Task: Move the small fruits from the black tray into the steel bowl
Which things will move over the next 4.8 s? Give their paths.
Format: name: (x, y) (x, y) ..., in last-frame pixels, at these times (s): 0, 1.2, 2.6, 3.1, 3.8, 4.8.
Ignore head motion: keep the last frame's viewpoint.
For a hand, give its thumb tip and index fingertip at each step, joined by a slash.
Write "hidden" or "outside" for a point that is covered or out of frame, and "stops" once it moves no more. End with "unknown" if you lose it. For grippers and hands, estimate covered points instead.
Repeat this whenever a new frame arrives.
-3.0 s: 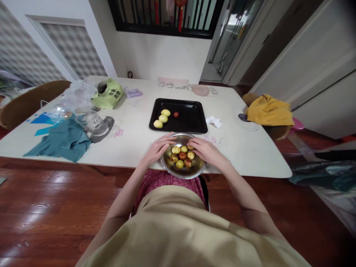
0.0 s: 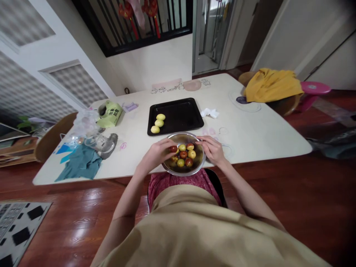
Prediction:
dark red jujube: (174, 149) (172, 161) stops
left hand: (176, 152)/(179, 147) (173, 163)/(175, 158) (173, 154)/(174, 148) (158, 134)/(159, 127) (158, 130)/(157, 125) (163, 139)/(158, 132)
right hand: (203, 144)/(194, 144) (203, 144)/(194, 144) (197, 158)/(189, 155) (200, 154)/(192, 151) stops

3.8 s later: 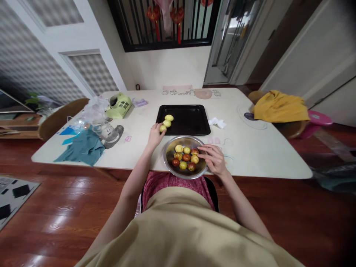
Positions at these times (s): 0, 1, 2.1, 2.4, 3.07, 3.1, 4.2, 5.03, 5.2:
pale yellow round fruit: (162, 128) (165, 135) (185, 149) stops
pale yellow round fruit: (169, 118) (169, 118) (169, 118) (169, 118) (169, 118) (168, 118) (196, 135) (195, 151) (195, 150)
left hand: (165, 130)/(164, 125) (170, 138)/(166, 131) (188, 155)/(188, 145) (181, 145)/(181, 140) (167, 141)/(171, 143) stops
right hand: (204, 159)/(196, 157) (204, 159)/(197, 157) (204, 159)/(197, 158) (204, 159)/(197, 157) (174, 128)/(168, 124) (172, 128)/(166, 124) (195, 140)/(194, 130) (194, 155)/(194, 143) (194, 155)/(195, 142)

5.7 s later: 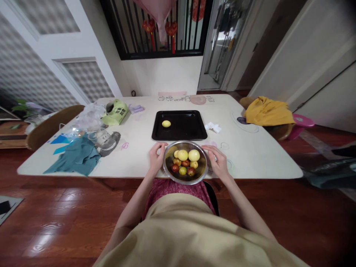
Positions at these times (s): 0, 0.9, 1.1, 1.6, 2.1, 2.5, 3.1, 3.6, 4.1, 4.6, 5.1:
pale yellow round fruit: (166, 124) (168, 123) (168, 124) (181, 159) (187, 165) stops
left hand: (164, 145)/(167, 147) (166, 126)/(169, 123) (169, 128)/(169, 122) (182, 165)/(180, 156) (189, 169)/(187, 162) (190, 171)/(185, 160) (185, 164)/(182, 156) (165, 148)/(168, 150) stops

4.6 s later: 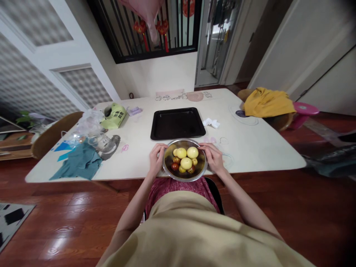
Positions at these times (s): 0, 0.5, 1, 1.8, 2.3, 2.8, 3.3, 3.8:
steel bowl: (185, 160) (185, 160) (185, 160) (179, 134) (178, 119) (178, 119) (185, 116) (193, 115)
pale yellow round fruit: (181, 153) (181, 153) (181, 153) (175, 129) (168, 119) hidden hidden hidden
pale yellow round fruit: (192, 153) (192, 153) (192, 153) (186, 128) (175, 116) (173, 124) (174, 129) (174, 131)
pale yellow round fruit: (186, 163) (186, 163) (186, 163) (179, 143) (170, 128) (169, 132) hidden hidden
left hand: (164, 147)/(168, 149) (164, 147)/(168, 150) (164, 147)/(169, 150) (181, 146)/(174, 129) (179, 128)/(170, 115) (178, 132)/(170, 118) (178, 133)/(172, 122) (177, 133)/(173, 123)
right hand: (206, 149)/(198, 149) (206, 149)/(198, 149) (201, 151)/(206, 158) (194, 128)/(197, 131) (186, 113)/(186, 115) (184, 109)/(184, 112) (188, 105)/(189, 107) (197, 105)/(196, 106)

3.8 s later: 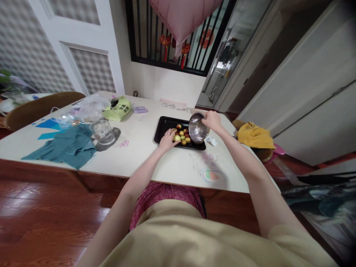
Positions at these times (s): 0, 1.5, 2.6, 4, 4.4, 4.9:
steel bowl: (198, 128) (180, 164) (184, 164) stops
yellow brown-spotted jujube: hidden (189, 138) (186, 158) (190, 158) stops
yellow-green and red jujube: hidden (202, 134) (202, 134) (200, 140) (201, 139) (189, 156)
left hand: (179, 141)/(177, 131) (165, 146)/(170, 147) (172, 153)/(175, 158) (173, 155)/(176, 160) stops
right hand: (204, 121)/(203, 121) (187, 141)/(184, 139) (181, 162)/(178, 160) (194, 141)/(192, 138) (194, 141)/(192, 137) (179, 162)/(176, 158)

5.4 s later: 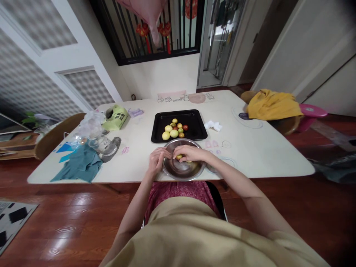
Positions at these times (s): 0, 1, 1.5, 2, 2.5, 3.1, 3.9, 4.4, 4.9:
yellow-green and red jujube: (179, 157) (185, 168) stops
yellow and red jujube: (175, 121) (175, 121) (175, 120) (176, 118) (184, 139) (185, 156) (190, 164) stops
left hand: (163, 153)/(171, 161) (160, 144)/(168, 148) (175, 119)/(176, 116) (180, 119)/(180, 116) (187, 144)/(186, 136) (186, 159)/(191, 154) (166, 150)/(169, 150) (168, 153)/(174, 153) (169, 153)/(175, 148)
right hand: (179, 162)/(174, 161) (202, 154)/(195, 152) (202, 155)/(195, 153) (202, 156)/(195, 154) (201, 155)/(195, 154) (202, 156)/(194, 155) (202, 156)/(195, 155) (204, 151)/(197, 150) (188, 132)/(184, 127)

